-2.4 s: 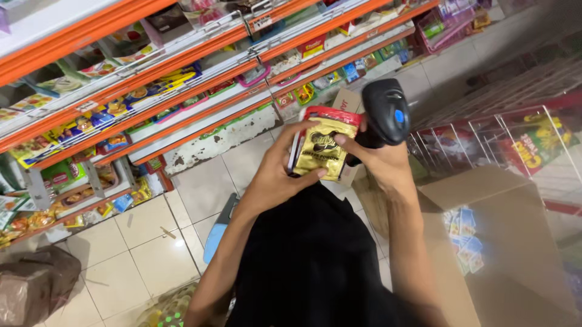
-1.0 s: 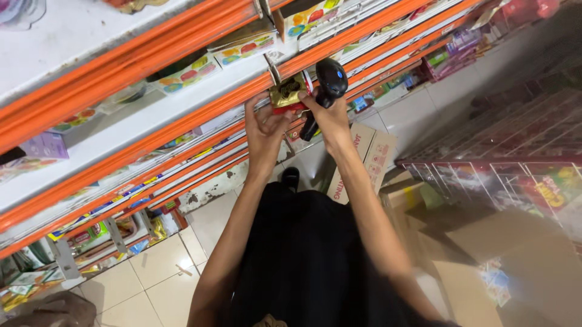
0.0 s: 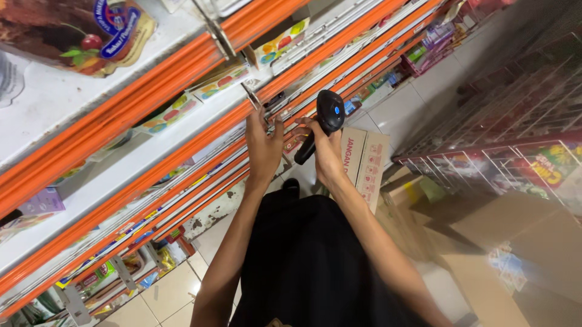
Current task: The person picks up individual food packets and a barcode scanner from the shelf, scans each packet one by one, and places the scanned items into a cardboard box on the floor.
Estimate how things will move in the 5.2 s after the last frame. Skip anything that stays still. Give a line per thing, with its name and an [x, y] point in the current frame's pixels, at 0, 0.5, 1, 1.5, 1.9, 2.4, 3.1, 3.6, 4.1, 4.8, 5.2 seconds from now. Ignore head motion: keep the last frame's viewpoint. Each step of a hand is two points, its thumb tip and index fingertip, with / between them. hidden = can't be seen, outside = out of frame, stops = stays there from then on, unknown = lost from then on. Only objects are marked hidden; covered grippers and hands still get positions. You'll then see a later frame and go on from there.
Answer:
black barcode scanner: [327, 114] [360, 118] [356, 143] [447, 247] [486, 279] [482, 283] [503, 277] [511, 271] [511, 274] [518, 268] [513, 268]
bunch of gold and red sachets: hidden hidden hidden hidden [464, 205] [409, 211] [464, 241] [476, 254] [475, 254] [481, 236] [487, 251]
left hand: [279, 116]/[264, 104] [314, 108]/[297, 87] [340, 150]/[340, 137] [401, 225]/[410, 222] [459, 235]/[463, 232] [417, 223]/[407, 204] [446, 237]/[461, 231] [483, 272]/[488, 247] [478, 243]/[482, 239] [486, 257]/[494, 249] [493, 252]/[488, 244]
right hand: [311, 120]/[308, 117] [342, 122]/[341, 120] [341, 147]/[342, 147] [428, 228]/[426, 229] [476, 266]/[469, 264] [469, 272]/[464, 272] [489, 265]/[486, 262] [481, 263]/[494, 260] [473, 263]/[489, 259] [475, 264]/[498, 263] [468, 270]/[493, 267]

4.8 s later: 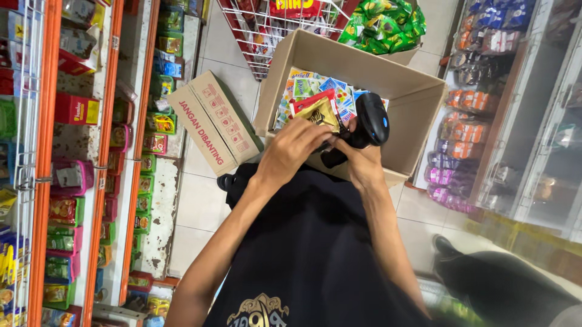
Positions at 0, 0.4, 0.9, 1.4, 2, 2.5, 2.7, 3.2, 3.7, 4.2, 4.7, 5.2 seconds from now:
black barcode scanner: [369, 122] [363, 126] [368, 126] [338, 142] [322, 150] [314, 147] [301, 144] [263, 147] [186, 103] [54, 162] outside outside
bunch of gold and red sachets: [317, 112] [329, 127] [325, 127] [275, 102] [265, 91] [262, 94] [240, 91] [194, 116] [175, 157] [42, 208] outside outside
left hand: [325, 138]/[326, 125] [324, 130]/[321, 122] [323, 125]/[302, 105] [289, 104]/[281, 87] [277, 90]/[268, 76] [272, 91]/[265, 81] [249, 88]/[243, 79] [196, 112]/[184, 103] [185, 173]/[156, 152] [27, 264]/outside outside outside
right hand: [332, 143]/[350, 128] [327, 154]/[345, 137] [328, 155]/[349, 139] [320, 156]/[323, 150] [309, 164]/[317, 157] [302, 160]/[310, 153] [291, 157]/[298, 149] [258, 165]/[267, 155] [180, 151]/[175, 126] [57, 214]/[61, 189] outside/[2, 202] outside

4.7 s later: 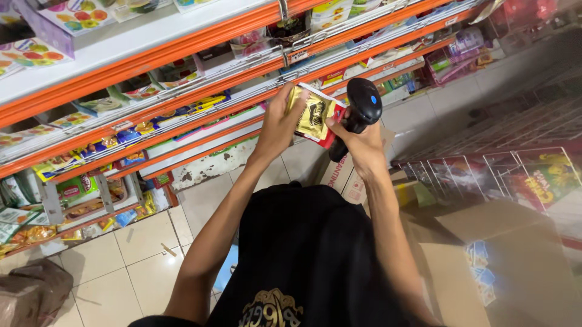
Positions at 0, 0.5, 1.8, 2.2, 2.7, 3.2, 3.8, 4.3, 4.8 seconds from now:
black barcode scanner: [362, 104] [368, 70] [358, 72] [369, 94] [359, 104] [360, 116] [399, 191] [470, 323] outside
bunch of gold and red sachets: [316, 114] [320, 57] hidden hidden hidden hidden hidden hidden hidden
left hand: [306, 93]/[304, 99] [297, 51]/[296, 48] [315, 57]/[301, 36] [321, 58]/[324, 31] [323, 61]/[321, 39] [333, 69]/[333, 44] [380, 184]/[390, 193] [444, 258]/[446, 260] [427, 263]/[430, 253]
right hand: [327, 121]/[346, 112] [331, 77]/[354, 70] [335, 76]/[336, 71] [349, 99]/[350, 94] [341, 110]/[343, 103] [341, 125]/[340, 120] [379, 190]/[378, 196] [450, 309]/[452, 316] [473, 323]/outside

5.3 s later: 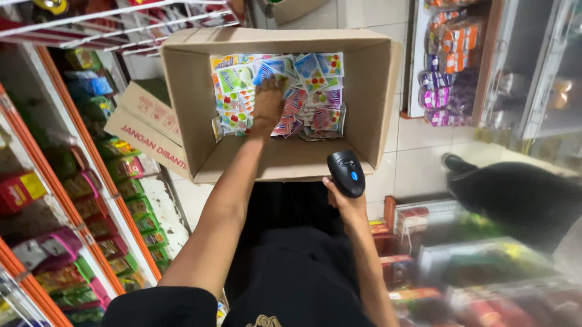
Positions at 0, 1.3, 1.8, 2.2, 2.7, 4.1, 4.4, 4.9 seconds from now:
black barcode scanner: [346, 174] [340, 171] [331, 172] [304, 198] outside outside outside outside
stack of blue jelly powder sachets: hidden [293, 182] [299, 180] [261, 233] outside outside outside outside
left hand: [281, 103]/[284, 79] [280, 177]/[277, 168] [272, 175]/[275, 165] [241, 265]/[232, 260] outside outside outside outside
right hand: [324, 181]/[328, 183] [313, 186]/[328, 176] [307, 177]/[318, 164] [288, 226]/[293, 204] outside outside outside outside

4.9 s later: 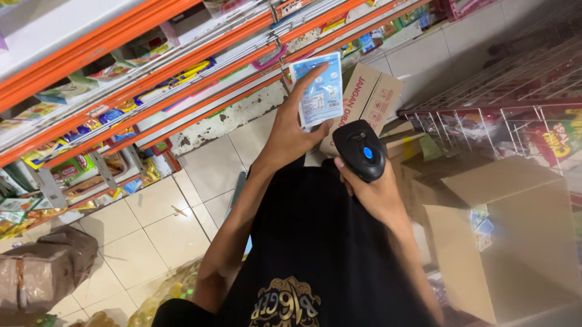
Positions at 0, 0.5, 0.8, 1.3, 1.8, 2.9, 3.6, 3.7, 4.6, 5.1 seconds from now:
black barcode scanner: [359, 151] [351, 150] [355, 124] [227, 137] [85, 133] [59, 68] [29, 54] [27, 52] [49, 56] [57, 50]
stack of blue jelly powder sachets: [318, 89] [299, 98] [299, 152] [169, 174] outside [18, 79] outside outside hidden hidden
left hand: [332, 123]/[326, 67] [314, 131]/[303, 80] [302, 182]/[298, 123] [144, 195]/[98, 166] outside outside outside outside outside [38, 64]/[6, 42]
right hand: [337, 162]/[342, 168] [328, 161]/[331, 164] [323, 145]/[329, 122] [212, 173]/[221, 155] [77, 166]/[70, 144] [40, 88]/[54, 78] [4, 72]/[21, 63] outside/[19, 62] [27, 68]/[41, 66] [39, 67]/[42, 63]

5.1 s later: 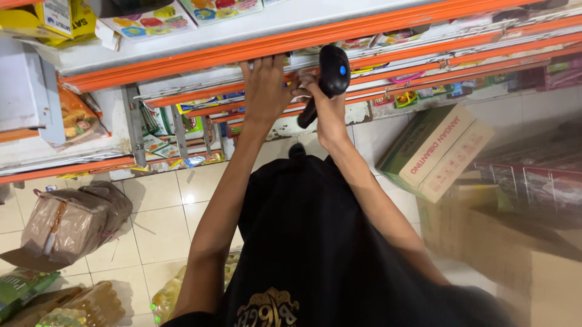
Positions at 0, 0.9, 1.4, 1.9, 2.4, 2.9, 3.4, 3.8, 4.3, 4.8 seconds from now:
black barcode scanner: [332, 73] [312, 85] [330, 70] [371, 57] [376, 69] [461, 161] outside outside outside outside
single blue jelly powder sachet: hidden hidden hidden hidden hidden hidden [543, 288] [543, 288] [543, 288] [565, 268]
left hand: [297, 79]/[282, 55] [265, 79]/[248, 54] [235, 77]/[209, 58] [250, 88]/[232, 67] [348, 96]/[352, 81] [451, 146]/[462, 130] [545, 315]/[572, 305] outside [536, 270]/[542, 260] [534, 257]/[542, 252]
right hand: [307, 84]/[308, 80] [314, 95]/[312, 74] [328, 78]/[328, 63] [364, 66]/[367, 49] [370, 81]/[374, 59] [436, 165]/[443, 153] [514, 313]/[522, 310] outside outside outside

